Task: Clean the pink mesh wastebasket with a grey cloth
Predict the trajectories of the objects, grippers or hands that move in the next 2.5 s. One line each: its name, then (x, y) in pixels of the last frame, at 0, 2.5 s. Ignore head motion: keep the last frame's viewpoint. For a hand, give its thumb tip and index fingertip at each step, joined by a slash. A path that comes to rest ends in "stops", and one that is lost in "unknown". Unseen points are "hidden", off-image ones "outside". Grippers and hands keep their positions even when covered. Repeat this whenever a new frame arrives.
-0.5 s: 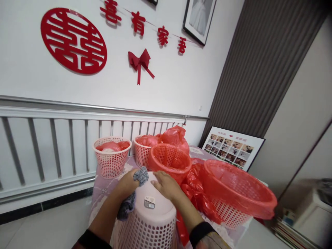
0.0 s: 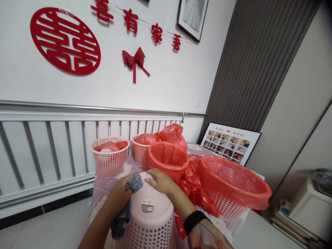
right hand: (146, 180)/(145, 173) (152, 178)/(154, 170)

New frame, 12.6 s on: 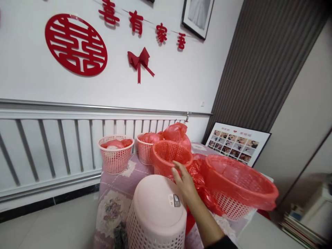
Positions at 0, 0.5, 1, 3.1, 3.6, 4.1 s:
pink mesh wastebasket: (157, 214) (153, 212) (156, 209) (151, 201) (154, 195) (152, 190)
grey cloth: hidden (121, 231) (128, 207) (123, 212) hidden hidden
right hand: (172, 168)/(171, 162) (159, 183)/(162, 174) (158, 185)/(160, 176) (158, 185)/(160, 178) (156, 185)/(159, 176) (153, 182)/(154, 170)

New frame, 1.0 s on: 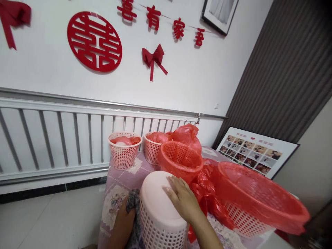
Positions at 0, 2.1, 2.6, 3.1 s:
pink mesh wastebasket: (163, 212) (157, 203) (161, 197) (159, 191)
left hand: (132, 207)/(130, 193) (134, 209)/(133, 208) unknown
right hand: (166, 187)/(168, 178) (166, 188)/(168, 181) (164, 188)/(167, 178) (161, 184)/(162, 171)

